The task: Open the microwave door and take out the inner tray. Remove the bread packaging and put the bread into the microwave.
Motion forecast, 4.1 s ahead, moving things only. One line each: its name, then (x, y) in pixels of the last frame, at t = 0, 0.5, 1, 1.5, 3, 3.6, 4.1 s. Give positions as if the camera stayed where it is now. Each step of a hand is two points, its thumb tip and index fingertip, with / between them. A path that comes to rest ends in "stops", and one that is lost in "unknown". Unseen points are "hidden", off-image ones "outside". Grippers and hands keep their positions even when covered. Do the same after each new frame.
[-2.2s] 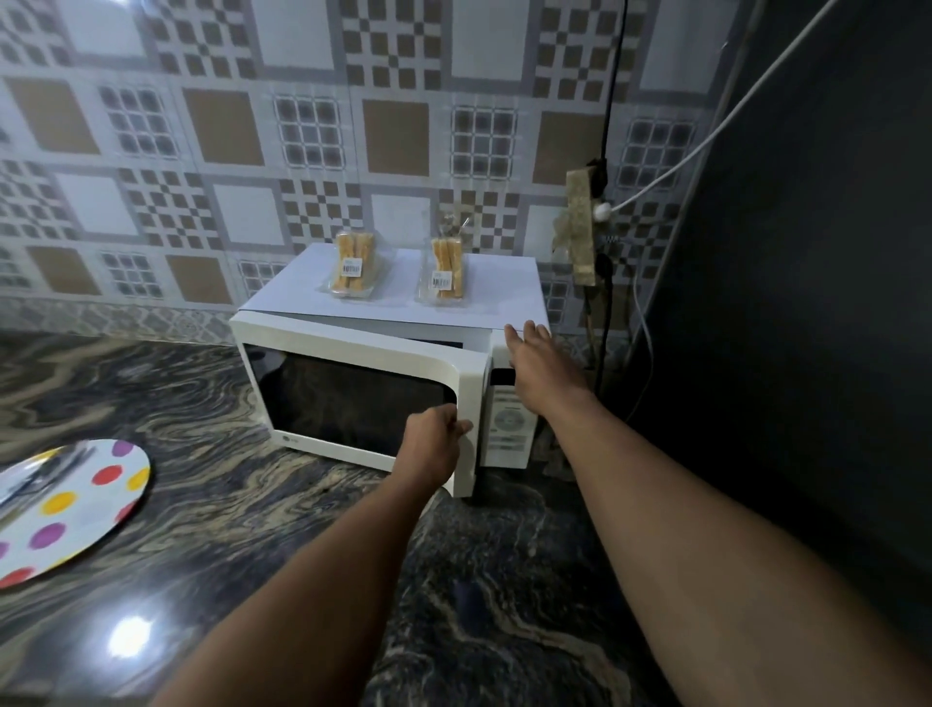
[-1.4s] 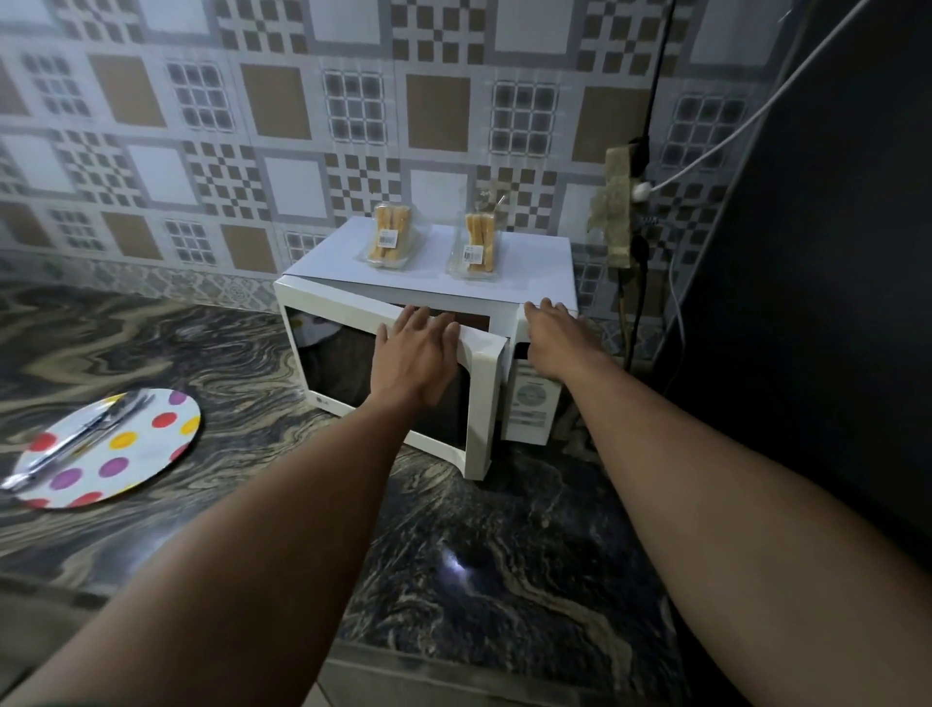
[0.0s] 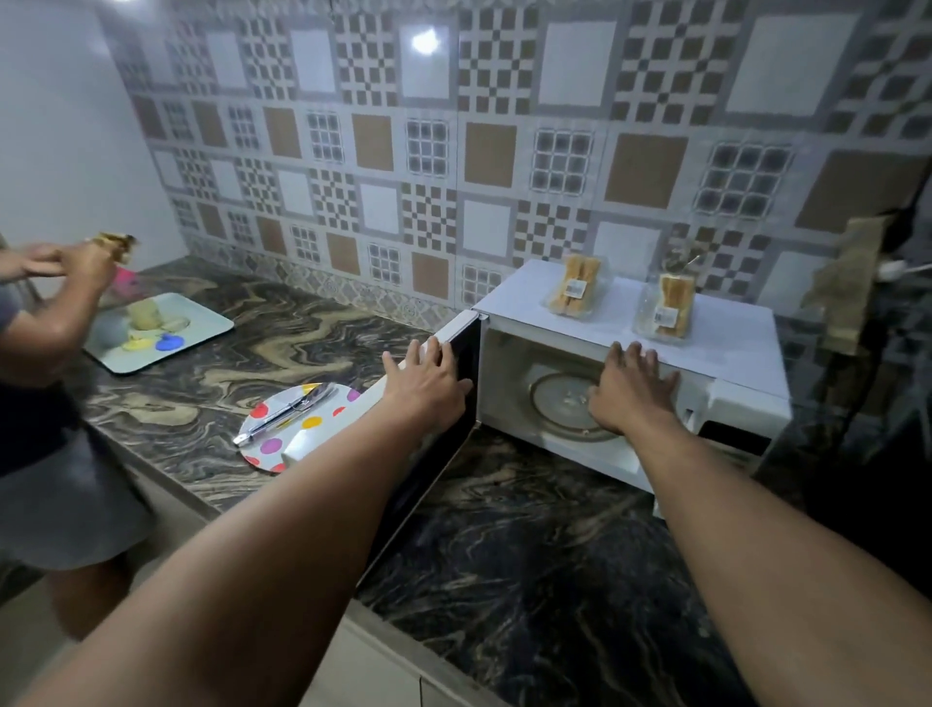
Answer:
white microwave door with dark window: (415, 459) (403, 442) (372, 430) stops
clear plastic sandwich container: (670, 308) (670, 308) (670, 308) (670, 308) (660, 311) (635, 401) (599, 493)
clear plastic sandwich container: (577, 286) (577, 286) (577, 286) (577, 286) (550, 276) (499, 347) (494, 448)
triangular bread sandwich: (674, 303) (674, 303) (674, 303) (674, 303) (665, 310) (642, 399) (606, 491)
triangular bread sandwich: (578, 281) (578, 281) (578, 281) (578, 281) (550, 275) (500, 340) (490, 440)
left hand: (468, 377)/(443, 338) (469, 357)/(463, 320) (471, 357)/(466, 317) (565, 289)/(552, 250) (568, 318)/(533, 270) (530, 393)/(483, 324) (507, 485)/(472, 421)
right hand: (589, 386)/(620, 341) (586, 382)/(620, 341) (581, 377)/(621, 340) (644, 310)/(681, 278) (621, 338)/(694, 319) (580, 430)/(672, 412) (562, 520)/(645, 499)

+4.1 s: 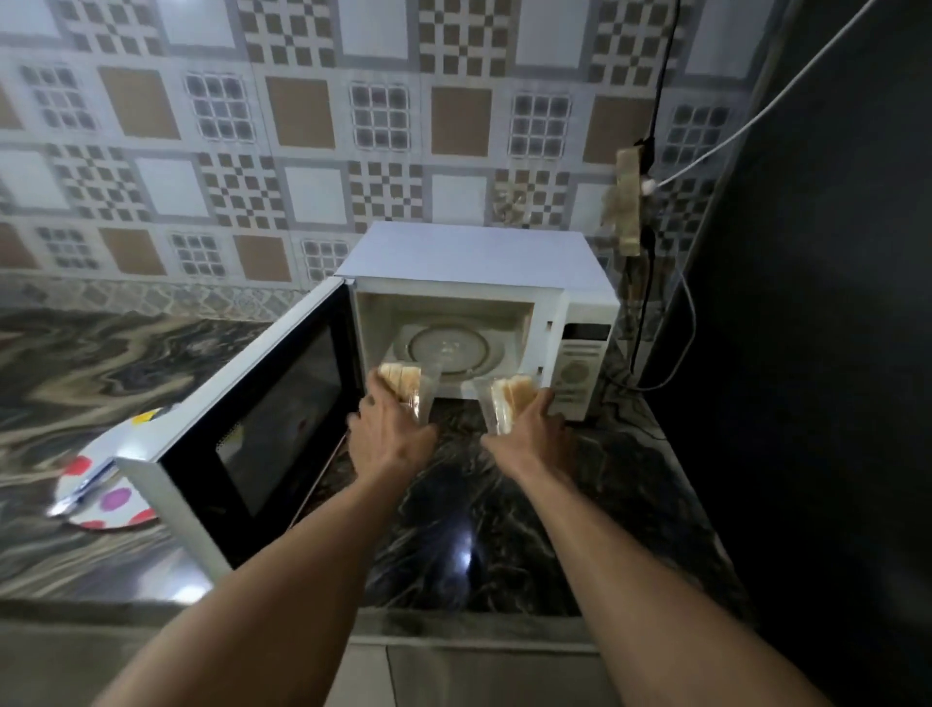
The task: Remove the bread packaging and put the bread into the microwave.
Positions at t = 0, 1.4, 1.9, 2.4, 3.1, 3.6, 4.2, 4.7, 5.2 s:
clear plastic sandwich container: (507, 402) (505, 460) (508, 460) (510, 473) (511, 471) (512, 468) (512, 466) (508, 446) (506, 440)
clear plastic sandwich container: (408, 391) (399, 449) (393, 461) stops
triangular bread sandwich: (511, 399) (508, 457) (513, 464) (513, 464) (513, 464) (513, 464) (513, 464) (510, 459) (508, 455)
triangular bread sandwich: (400, 386) (393, 448) (391, 459) stops
left hand: (427, 424)/(375, 377) (430, 481)/(370, 446) (434, 479)/(369, 436) (476, 526)/(486, 527) (501, 526)/(491, 516) (498, 528)/(490, 521) (490, 443)/(496, 411) (489, 399)/(498, 381) (487, 397)/(498, 378)
right hand: (483, 436)/(542, 394) (475, 485)/(531, 458) (480, 479)/(542, 447) (517, 517)/(514, 520) (519, 503)/(517, 514) (524, 492)/(522, 501) (520, 428)/(518, 428) (505, 466)/(531, 448) (497, 467)/(516, 471)

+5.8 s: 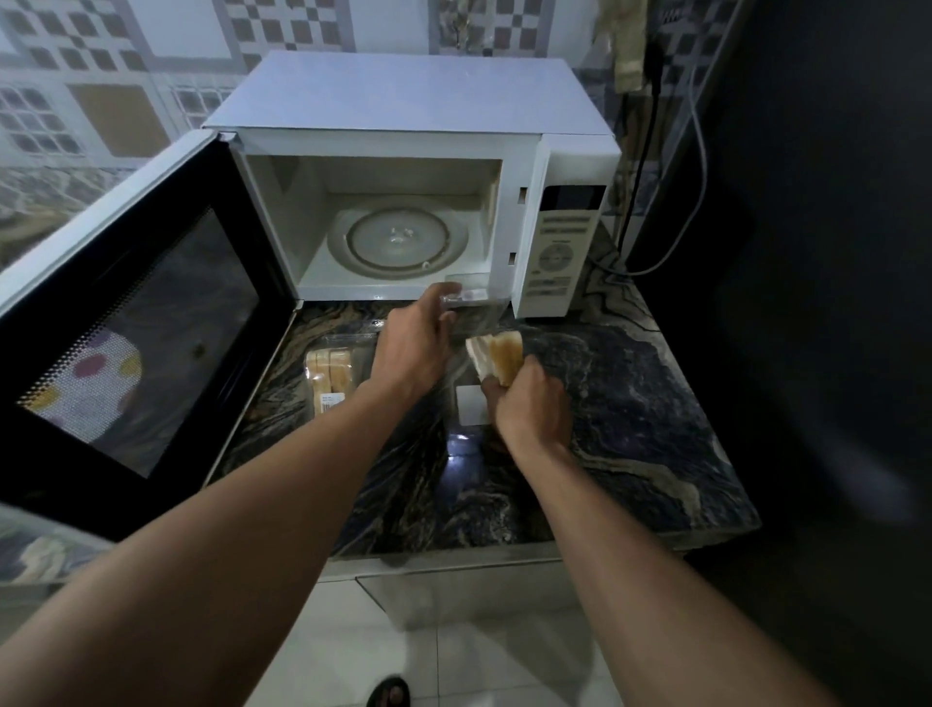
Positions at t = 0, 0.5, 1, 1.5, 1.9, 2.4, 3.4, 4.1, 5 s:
triangular bread sandwich: (497, 361) (558, 359) (542, 319) (460, 242) (438, 223) (421, 213) (418, 227) stops
left hand: (447, 311)/(455, 283) (437, 383)/(461, 340) (425, 414)/(446, 377) (430, 361)/(429, 338) (433, 332)/(424, 316) (435, 333)/(427, 317) (430, 402)/(428, 370) (309, 470)/(309, 456) (311, 443)/(306, 434)
right hand: (491, 373)/(516, 377) (554, 372)/(578, 376) (538, 332)/(563, 332) (458, 253)/(481, 260) (428, 237)/(444, 247) (405, 224)/(429, 226) (427, 293)/(434, 259) (364, 443)/(347, 417) (343, 433)/(332, 446)

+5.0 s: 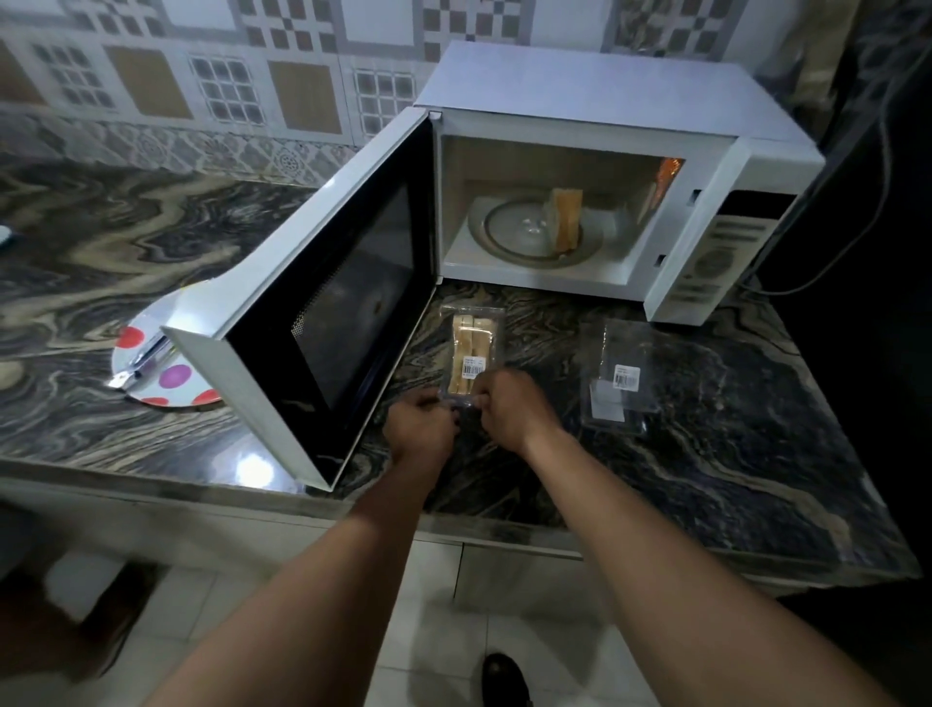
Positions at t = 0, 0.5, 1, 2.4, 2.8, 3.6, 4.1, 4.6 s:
clear plastic sandwich container: (472, 354) (471, 355) (470, 346) (477, 310) (481, 305) (468, 339) (471, 308) (464, 346)
triangular bread sandwich: (470, 353) (470, 353) (470, 353) (472, 337) (478, 332) (548, 332) (578, 279) (577, 234)
left hand: (454, 410)/(451, 400) (453, 409)/(450, 392) (438, 385)/(434, 373) (452, 255)/(461, 258) (450, 270)/(465, 272) (437, 311)/(458, 307) (497, 350)/(498, 328) (556, 347)/(554, 317)
right hand: (490, 404)/(481, 415) (485, 389)/(479, 397) (490, 342)/(487, 343) (452, 349)/(491, 344) (460, 349)/(493, 347) (530, 348)/(559, 349) (556, 292)/(591, 293) (559, 247)/(583, 250)

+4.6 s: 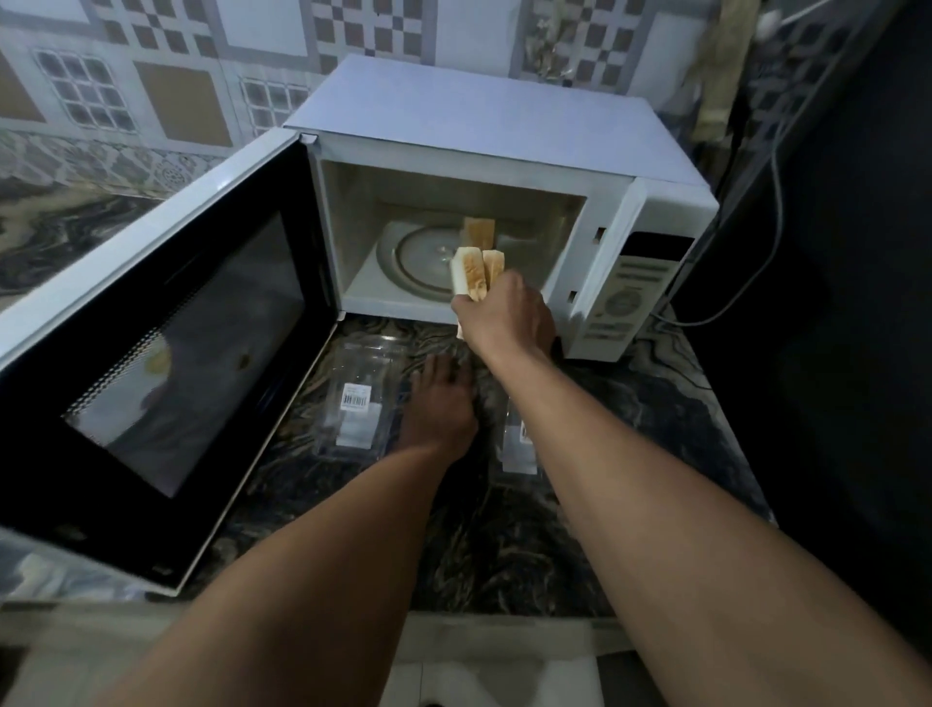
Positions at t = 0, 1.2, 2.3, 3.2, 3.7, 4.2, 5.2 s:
triangular bread sandwich: (476, 277) (436, 232) (434, 246) stops
left hand: (466, 394)/(465, 360) (470, 390)/(459, 344) (381, 519)/(397, 510) (335, 457)/(341, 455) (330, 447)/(332, 448) (332, 451)/(333, 451) (359, 418)/(360, 407)
right hand: (458, 291)/(485, 293) (431, 241)/(441, 236) (401, 398)/(414, 384) (383, 448)/(384, 436) (386, 452)/(395, 444) (377, 463)/(368, 467) (443, 427)/(446, 417)

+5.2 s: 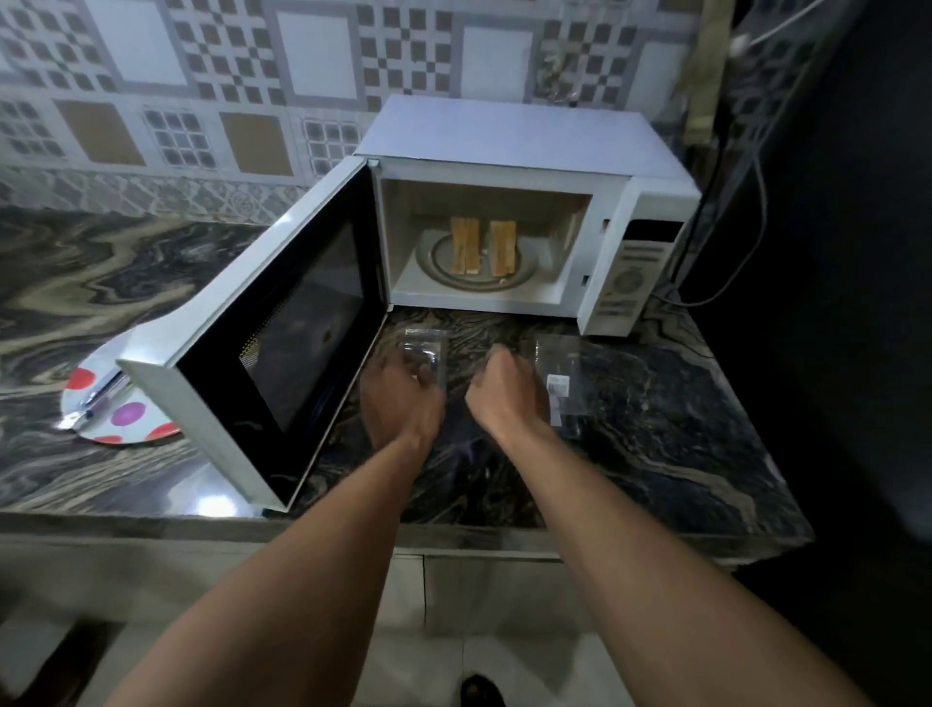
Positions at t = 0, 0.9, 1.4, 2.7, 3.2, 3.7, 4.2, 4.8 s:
clear plastic sandwich container: (558, 379) (553, 390) (556, 391) (549, 384) (583, 333) (637, 153) (578, 93) (562, 96)
clear plastic sandwich container: (419, 361) (419, 361) (419, 361) (432, 370) (459, 301) (465, 125) (475, 85) (471, 93)
left hand: (420, 369)/(419, 363) (526, 425)/(524, 430) (529, 427)/(536, 430) (462, 401)/(404, 382) (488, 341)/(429, 320) (512, 162)/(424, 153) (505, 117)/(450, 112) (497, 125)/(446, 115)
right hand: (485, 374)/(486, 368) (573, 418)/(572, 414) (571, 427)/(574, 427) (518, 414)/(578, 395) (545, 366)/(617, 348) (586, 197)/(678, 185) (546, 125)/(606, 121) (530, 128)/(587, 116)

